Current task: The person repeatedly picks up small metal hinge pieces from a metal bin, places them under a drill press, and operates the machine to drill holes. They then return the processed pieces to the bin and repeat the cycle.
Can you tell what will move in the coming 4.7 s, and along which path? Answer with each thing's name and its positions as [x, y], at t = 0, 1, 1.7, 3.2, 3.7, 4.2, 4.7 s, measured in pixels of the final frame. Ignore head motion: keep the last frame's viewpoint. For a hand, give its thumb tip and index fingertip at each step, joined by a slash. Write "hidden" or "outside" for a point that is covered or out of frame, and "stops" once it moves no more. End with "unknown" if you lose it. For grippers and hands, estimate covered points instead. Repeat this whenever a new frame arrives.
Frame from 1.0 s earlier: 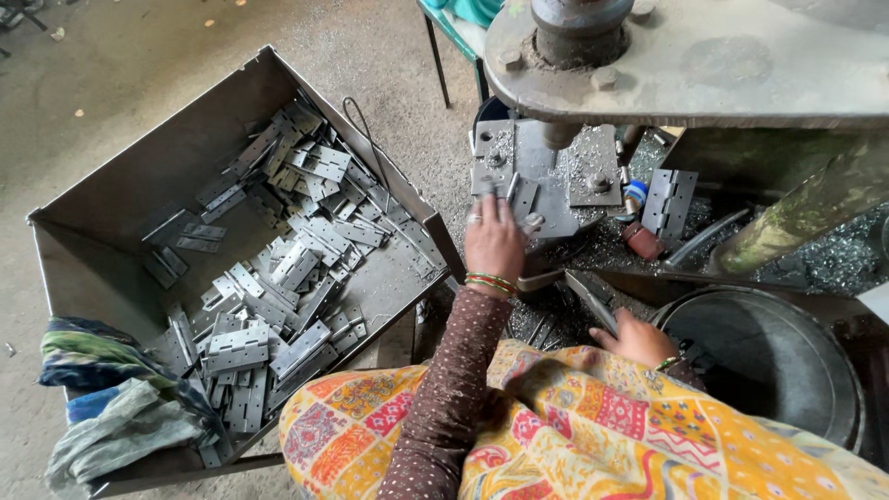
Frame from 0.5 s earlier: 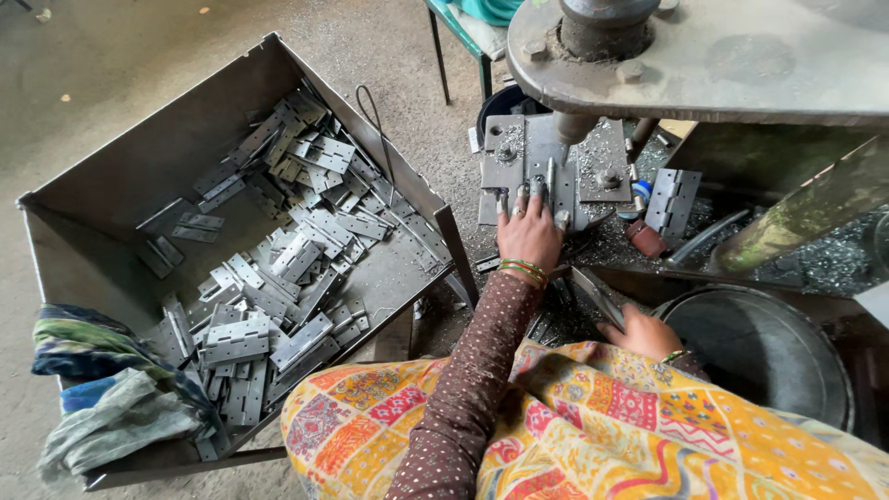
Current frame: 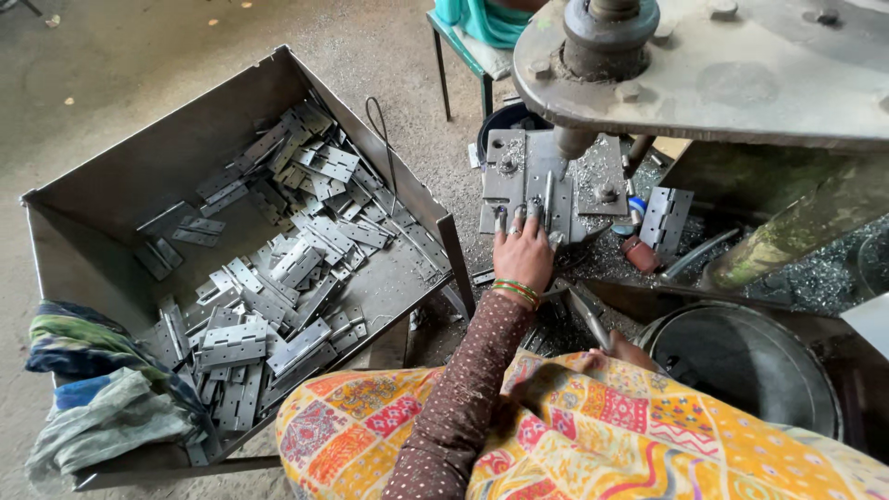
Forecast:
steel butt hinge: [549, 199] [546, 187] [548, 165] [548, 144] stops
steel butt hinge: hidden hidden hidden [335, 286] [335, 277] [389, 249] [535, 199]
metal drill press lever: [588, 317] [587, 321] [590, 320] [615, 317] [606, 310] [599, 320] [602, 310]
left hand: [548, 239]/[537, 226] [544, 229]/[538, 223] [543, 219]/[541, 216] [326, 297]/[327, 287] [332, 290]/[331, 283] [372, 271]/[371, 244] [517, 225]/[532, 192]
right hand: [587, 346]/[608, 343] [592, 348]/[614, 346] [590, 348]/[611, 347] [617, 344]/[640, 348] [605, 346]/[627, 350] [601, 351]/[627, 355] [609, 338]/[623, 337]

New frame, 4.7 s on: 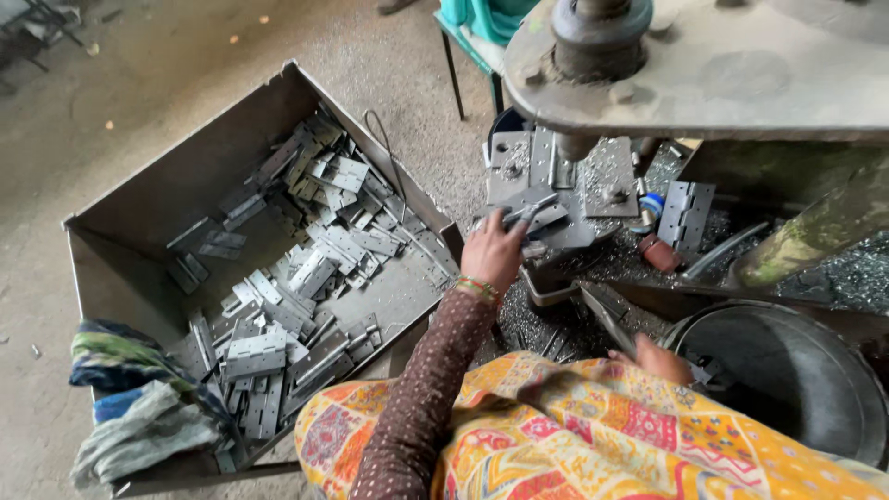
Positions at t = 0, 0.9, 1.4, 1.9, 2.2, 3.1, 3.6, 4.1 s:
steel butt hinge: [529, 211] [550, 208] [550, 206] [553, 185] [547, 197] [549, 179] [544, 167] [547, 170]
left hand: [512, 237]/[526, 205] [561, 248]/[542, 229] [550, 247]/[541, 237] [548, 224]/[542, 216] [545, 232]/[539, 226] [546, 222]/[545, 220] [538, 206]/[540, 211] [542, 213]/[541, 213]

